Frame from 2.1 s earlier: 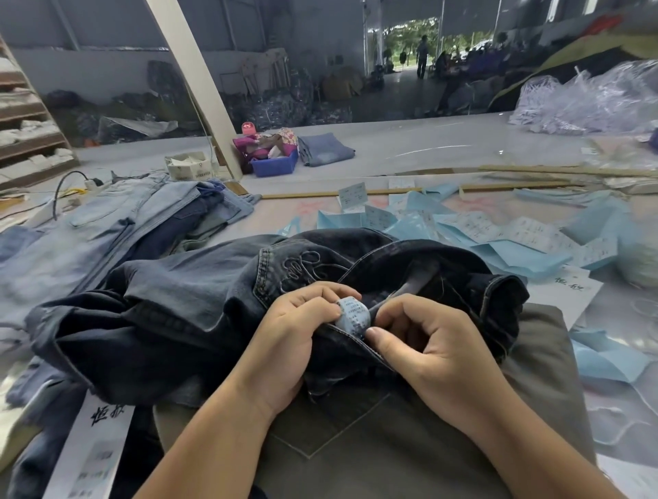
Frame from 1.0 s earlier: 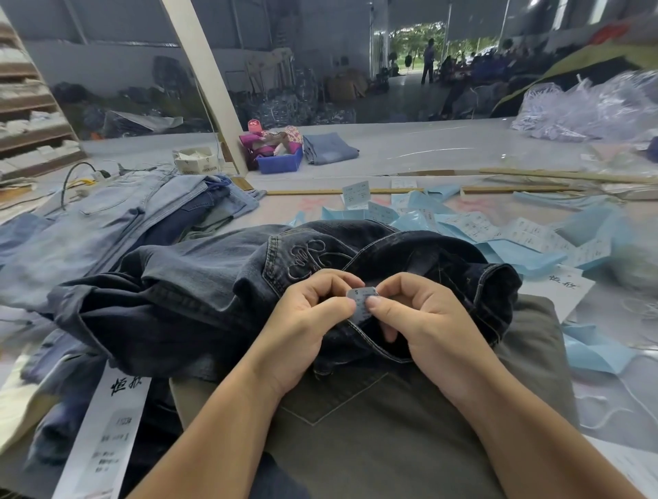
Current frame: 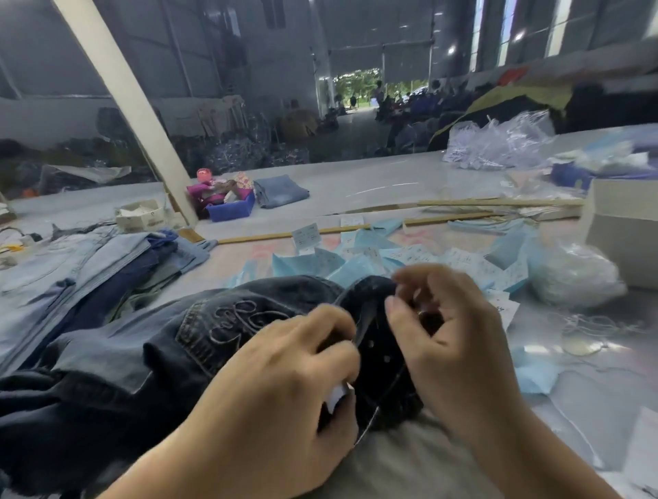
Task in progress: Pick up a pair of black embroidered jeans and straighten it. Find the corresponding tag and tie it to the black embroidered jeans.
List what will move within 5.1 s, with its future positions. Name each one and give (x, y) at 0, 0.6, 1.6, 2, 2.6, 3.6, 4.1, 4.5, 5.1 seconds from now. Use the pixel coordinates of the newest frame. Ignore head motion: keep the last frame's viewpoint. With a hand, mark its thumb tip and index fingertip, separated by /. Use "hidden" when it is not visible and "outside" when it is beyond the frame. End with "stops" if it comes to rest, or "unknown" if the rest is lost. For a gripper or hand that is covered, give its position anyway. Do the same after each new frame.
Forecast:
black embroidered jeans: (211, 345) (295, 359) (316, 310) stops
blue backing strip with labels: (344, 268) (344, 268) (348, 276) (338, 278) (338, 280) (358, 265) (357, 273) (354, 271) (362, 259)
left hand: (359, 397)/(354, 394) (432, 348)/(434, 314) (355, 300)/(342, 280) (325, 297)/(327, 290) (325, 287)/(317, 274) (357, 236)/(366, 238) (355, 231)/(363, 229) (345, 227)/(354, 226) (342, 225)/(349, 229)
right hand: (389, 298)/(389, 279) (413, 326)/(390, 326) (366, 304)/(368, 290) (366, 303)/(365, 289) (360, 318)/(357, 305) (377, 285)/(390, 287) (393, 300)/(400, 295) (381, 289)/(377, 277) (374, 280)/(410, 253)

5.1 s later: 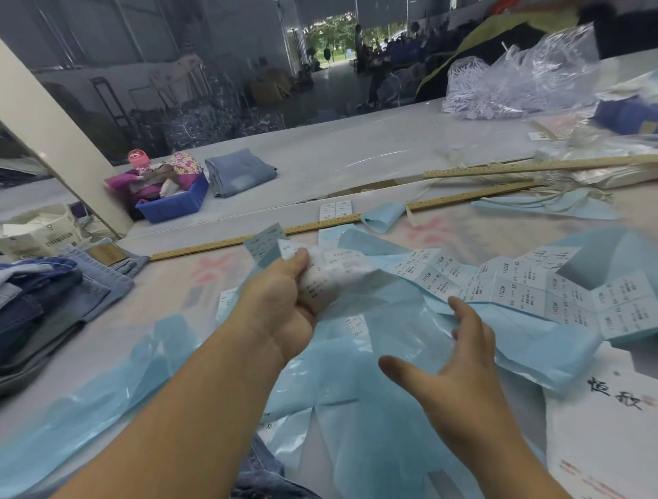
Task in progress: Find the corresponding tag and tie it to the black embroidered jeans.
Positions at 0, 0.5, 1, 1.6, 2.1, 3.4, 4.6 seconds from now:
blue backing strip with labels: (355, 309) (387, 320) (376, 342) (380, 313) (402, 322) (299, 298) (402, 305)
white paper hang tag: (605, 429) (605, 429) (605, 429) (605, 429) (605, 429) (605, 429) (626, 435)
small white size sticker: hidden hidden (352, 353) (355, 305) hidden (528, 284) (646, 474)
left hand: (311, 251)/(326, 254) (378, 284)/(395, 285) (365, 230)/(369, 252) (359, 265)/(367, 259) (403, 322)/(402, 329) (513, 232)/(511, 243) (646, 492)/(607, 401)
right hand: (381, 360)/(444, 292) (385, 377)/(404, 293) (382, 390)/(377, 330) (414, 334)/(352, 331) (399, 344)/(402, 330) (387, 375)/(403, 337) outside

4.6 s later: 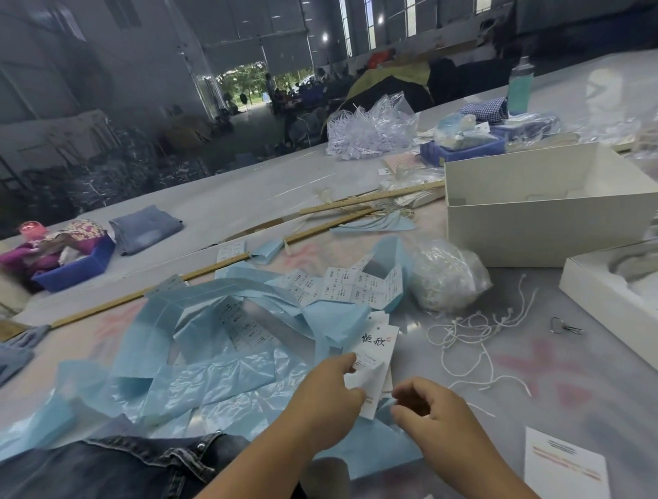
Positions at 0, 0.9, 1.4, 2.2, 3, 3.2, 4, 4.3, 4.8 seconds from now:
white paper hang tag: (372, 362) (372, 358) (374, 358) (375, 337) outside outside outside outside outside
small white size sticker: (365, 378) (365, 371) hidden hidden outside outside outside outside outside
white tag string: hidden hidden (444, 332) (418, 338) outside outside outside outside outside
left hand: (358, 386)/(354, 345) (381, 404)/(360, 377) (383, 391)/(362, 378) (399, 371)/(382, 387) (68, 462)/(104, 472) outside outside outside outside
right hand: (391, 413)/(391, 409) (437, 364)/(445, 363) (432, 353)/(428, 358) (380, 361)/(380, 376) outside outside outside outside unknown

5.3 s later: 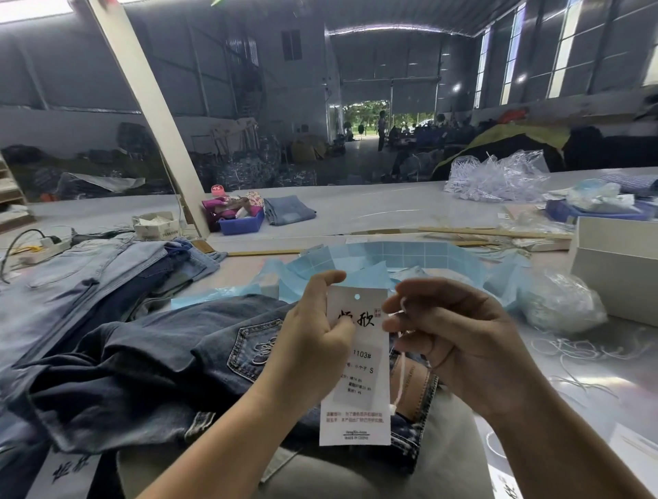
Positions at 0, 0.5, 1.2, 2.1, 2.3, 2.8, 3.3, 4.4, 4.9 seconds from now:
black embroidered jeans: (211, 360) (211, 360) (211, 360) (211, 360) (219, 361) (227, 360) (221, 357) (227, 359) (228, 358)
white paper hang tag: (357, 367) (397, 407) (410, 422) (462, 454) (475, 467) (439, 450) (406, 441) (401, 437) (430, 438)
small white size sticker: (357, 374) (397, 407) (411, 422) hidden hidden hidden hidden hidden hidden
white tag string: (400, 370) (379, 320) (379, 323) (394, 358) (430, 406) (403, 356) (391, 345) (380, 353) (415, 362)
left hand: (346, 316)/(356, 276) (378, 321)/(386, 323) (381, 331)/(387, 330) (390, 353)/(396, 347) (389, 444)/(389, 425) (399, 351)/(393, 352) (378, 351)/(393, 351) (376, 362)/(386, 374) (408, 361)/(413, 367)
right hand: (412, 313)/(397, 295) (381, 315)/(380, 328) (381, 330)/(381, 340) (396, 363)/(397, 375) (410, 376)/(411, 386) (409, 361)/(406, 369) (403, 380)/(407, 385) (387, 371)/(382, 379) (425, 318)/(417, 346)

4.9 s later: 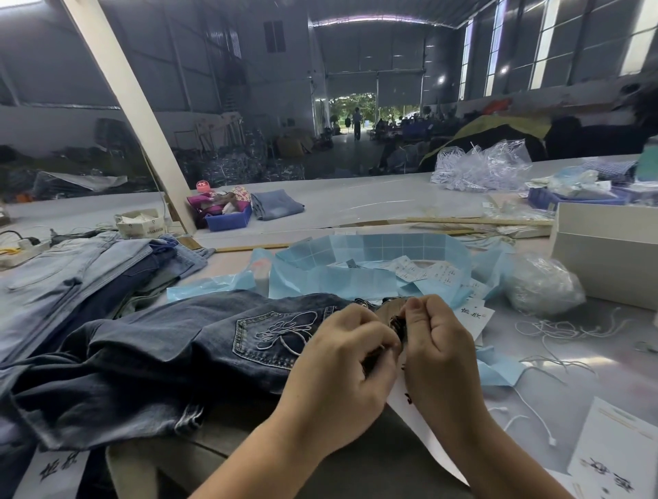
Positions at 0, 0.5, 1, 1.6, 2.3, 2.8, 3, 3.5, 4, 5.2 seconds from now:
white paper hang tag: (416, 417) (400, 401) (406, 392) (422, 402) (420, 395) (416, 414) (408, 443) (409, 446) (415, 453) (411, 451)
small white size sticker: hidden hidden hidden (424, 396) (415, 386) (409, 407) (412, 464) (411, 468) (418, 476) (420, 470)
white tag string: (401, 345) (396, 345) (380, 340) (392, 357) (403, 350) (411, 352) (416, 349) (413, 336) (414, 349) (400, 362)
left hand: (394, 344)/(399, 350) (403, 344)/(410, 357) (374, 342)/(375, 360) (356, 340)/(361, 358) (357, 340)/(354, 355) (365, 329)/(361, 342) (390, 321)/(396, 328) (410, 333)/(414, 345) (416, 348)/(414, 367) (404, 357)/(398, 356)
right hand: (410, 302)/(402, 329) (407, 296)/(399, 310) (401, 318)/(392, 335) (418, 356)/(416, 367) (438, 338)/(431, 352) (440, 372)/(418, 364) (433, 336)/(406, 328) (434, 340)/(416, 332) (413, 341)/(405, 337) (404, 359)/(406, 355)

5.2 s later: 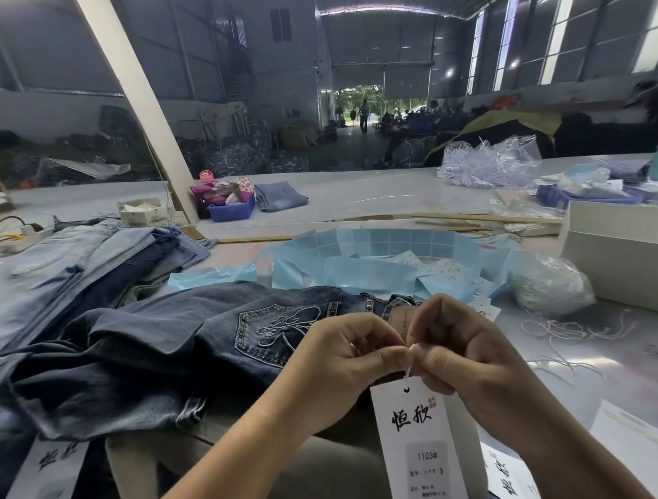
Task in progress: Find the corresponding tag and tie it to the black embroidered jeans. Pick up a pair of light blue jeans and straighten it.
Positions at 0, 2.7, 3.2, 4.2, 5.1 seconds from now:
white paper hang tag: (419, 453) hidden (403, 392) hidden hidden
white tag string: (409, 360) hidden (395, 365) hidden hidden
light blue jeans: (62, 270) hidden (275, 229) (285, 284) (312, 274)

